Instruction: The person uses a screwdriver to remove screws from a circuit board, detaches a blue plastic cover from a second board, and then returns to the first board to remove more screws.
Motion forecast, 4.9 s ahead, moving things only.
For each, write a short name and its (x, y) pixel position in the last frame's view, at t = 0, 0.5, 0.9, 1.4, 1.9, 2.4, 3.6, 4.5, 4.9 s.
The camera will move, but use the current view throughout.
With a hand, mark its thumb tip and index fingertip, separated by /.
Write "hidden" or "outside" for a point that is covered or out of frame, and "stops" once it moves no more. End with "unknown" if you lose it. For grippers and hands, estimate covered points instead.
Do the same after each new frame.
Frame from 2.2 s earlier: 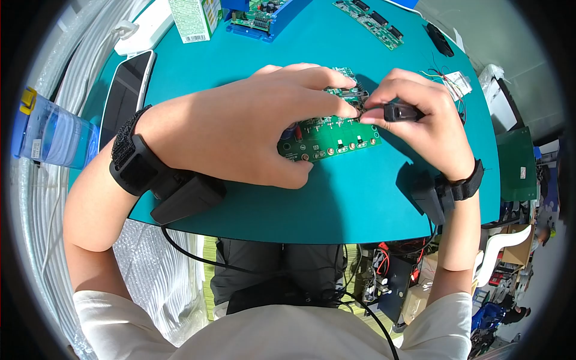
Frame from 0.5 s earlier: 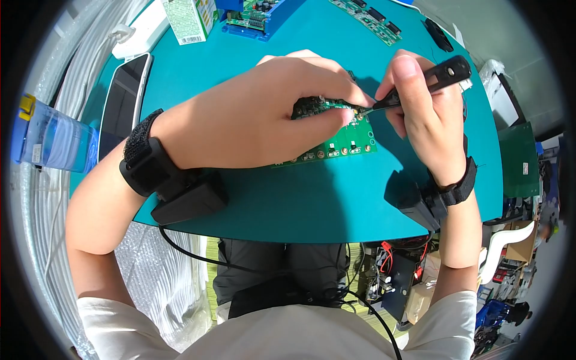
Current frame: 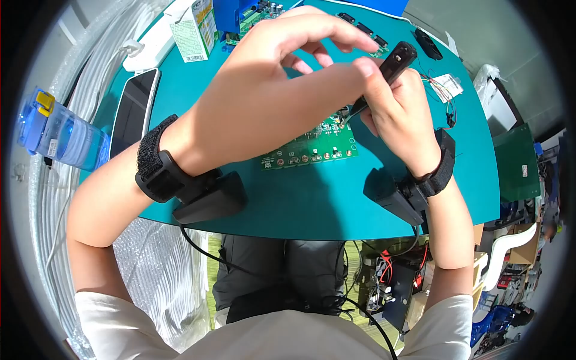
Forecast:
black-handled screwdriver: (380, 79) (373, 77) (378, 84) (387, 99) (384, 85) (385, 86) (377, 83) stops
left hand: (370, 84)/(383, 58) (382, 77)/(383, 59) (393, 70)/(396, 72) (385, 99)/(396, 77) (382, 96)/(390, 83) (384, 98)/(394, 78) (387, 113)/(393, 87) (384, 102)/(384, 91) (385, 105)/(374, 92)
right hand: (342, 77)/(338, 81) (340, 91)/(340, 80) (431, 62)/(393, 4) (409, 73)/(390, 34) (390, 65)/(377, 52) (424, 65)/(386, 52) (409, 60)/(384, 45) (422, 56)/(380, 38) (420, 58)/(371, 38)

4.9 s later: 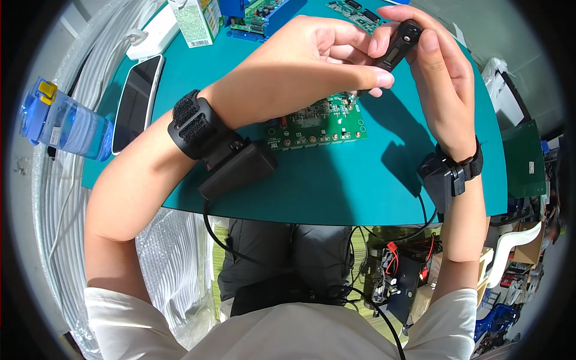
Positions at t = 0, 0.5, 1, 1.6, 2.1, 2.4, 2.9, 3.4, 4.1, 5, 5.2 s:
left hand: (393, 82)/(382, 71) (385, 86)/(384, 67) (393, 72)/(387, 75) (388, 88)/(383, 74) (381, 81)/(383, 77) (383, 75)/(355, 89) (387, 71)/(382, 93) (386, 93)/(388, 75) (384, 87)/(340, 81) (384, 86)/(350, 86) (382, 87)/(351, 86)
right hand: (427, 34)/(377, 17) (421, 31)/(376, 26) (429, 43)/(387, 28) (423, 46)/(396, 34) (413, 43)/(403, 42) (411, 42)/(409, 50) (416, 27)/(384, 15) (396, 35)/(381, 24) (411, 39)/(388, 20) (415, 43)/(386, 21) (417, 44)/(387, 20)

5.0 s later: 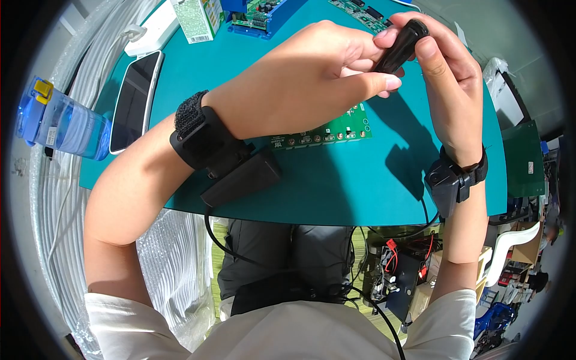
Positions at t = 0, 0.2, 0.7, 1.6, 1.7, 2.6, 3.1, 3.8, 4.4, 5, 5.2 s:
black-handled screwdriver: (392, 59) (392, 59) (394, 60) (395, 65) (395, 66) (397, 68) (398, 69) (395, 60) (397, 62) (408, 79) (411, 78)
left hand: (392, 86)/(357, 85) (390, 87)/(358, 85) (395, 85)/(366, 89) (348, 10)/(368, 46) (346, 8)/(367, 46) (363, 35)/(370, 45) (365, 38)/(372, 51) (366, 43)/(372, 55) (366, 44)/(369, 56) (367, 52)/(370, 64) (367, 54)/(370, 66)
right hand: (424, 43)/(394, 20) (426, 45)/(395, 19) (425, 47)/(392, 21) (400, 51)/(388, 42) (399, 51)/(387, 42) (404, 50)/(383, 39) (403, 51)/(382, 39) (387, 54)/(377, 45) (386, 60)/(378, 47) (426, 63)/(383, 48) (428, 63)/(384, 49)

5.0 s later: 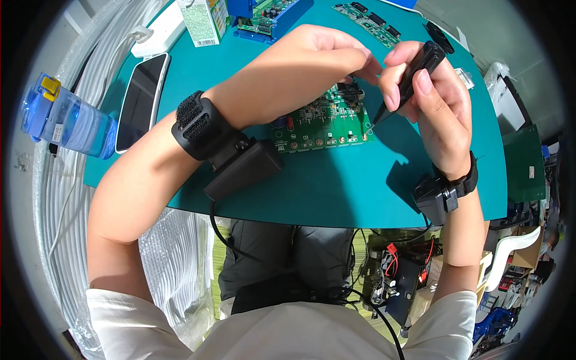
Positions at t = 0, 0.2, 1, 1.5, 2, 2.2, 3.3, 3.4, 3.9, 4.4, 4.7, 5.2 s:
black-handled screwdriver: (408, 85) (410, 85) (406, 89) (405, 88) (406, 94) (398, 98) (389, 92) (392, 95) (393, 91) (388, 85) (386, 86) (387, 97)
left hand: (369, 59)/(372, 71) (369, 61)/(372, 72) (375, 58)/(375, 78) (369, 55)/(373, 79) (370, 57)/(374, 78) (369, 60)/(375, 76) (373, 71)/(378, 86) (377, 71)/(380, 85) (381, 66)/(377, 85) (382, 63)/(371, 90) (377, 64)/(372, 89) (368, 68)/(376, 77)
right hand: (425, 70)/(384, 56) (427, 71)/(385, 56) (408, 87)/(381, 78) (390, 96)/(383, 87) (421, 83)/(404, 74) (399, 93)/(382, 82) (375, 98)/(362, 81) (385, 99)/(362, 76) (393, 87)/(365, 72) (394, 71)/(363, 60) (391, 74)/(359, 61) (364, 109)/(360, 99)

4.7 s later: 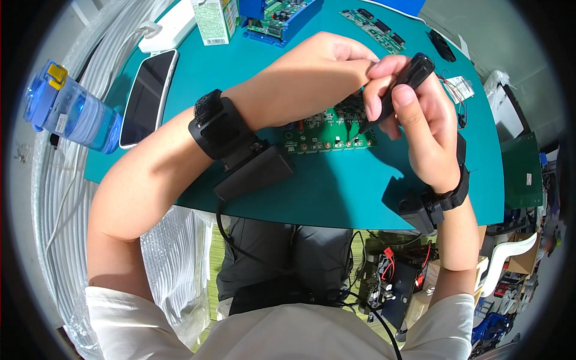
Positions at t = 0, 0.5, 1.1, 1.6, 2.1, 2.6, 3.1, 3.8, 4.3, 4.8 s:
black-handled screwdriver: (396, 93) (397, 103) (401, 105) (441, 82) (448, 84) (461, 85) (454, 87) (397, 94) (519, 189) (497, 259)
large green circuit board with capacitors: (328, 113) (328, 113) (328, 113) (327, 120) (332, 114) (336, 111) (342, 109) (341, 106) stops
left hand: (386, 72)/(380, 95) (378, 75)/(384, 83) (378, 74)/(379, 92) (383, 100)/(383, 102) (367, 135)/(375, 124) (332, 157)/(354, 85) (341, 150)/(349, 74) (347, 150)/(349, 79) (351, 148)/(351, 78) (366, 98)/(348, 37)
right hand: (402, 82)/(370, 68) (376, 114)/(372, 104) (385, 104)/(381, 98) (465, 60)/(452, 61) (465, 63)/(454, 65) (478, 68)/(470, 69) (461, 57)/(451, 65) (374, 95)/(380, 110) (483, 232)/(458, 240) (477, 300)/(466, 310)

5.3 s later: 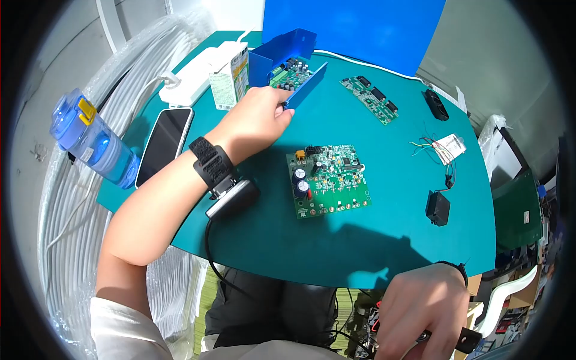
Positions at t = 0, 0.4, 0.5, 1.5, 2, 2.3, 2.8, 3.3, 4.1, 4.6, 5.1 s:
black-handled screwdriver: (441, 338) (435, 345) (432, 346) (375, 340) (384, 334) (388, 331) (395, 326) (368, 317) (393, 332) (378, 319) (399, 316)
blue enclosure with circuit board inside: (286, 70) (287, 71) (288, 71) (285, 90) (289, 93) (291, 95) (295, 99) (295, 97) (295, 97) (295, 95) (294, 86)
left hand: (292, 110)/(280, 111) (296, 104)/(285, 116) (301, 103)/(291, 116) (268, 70)/(266, 69) unknown

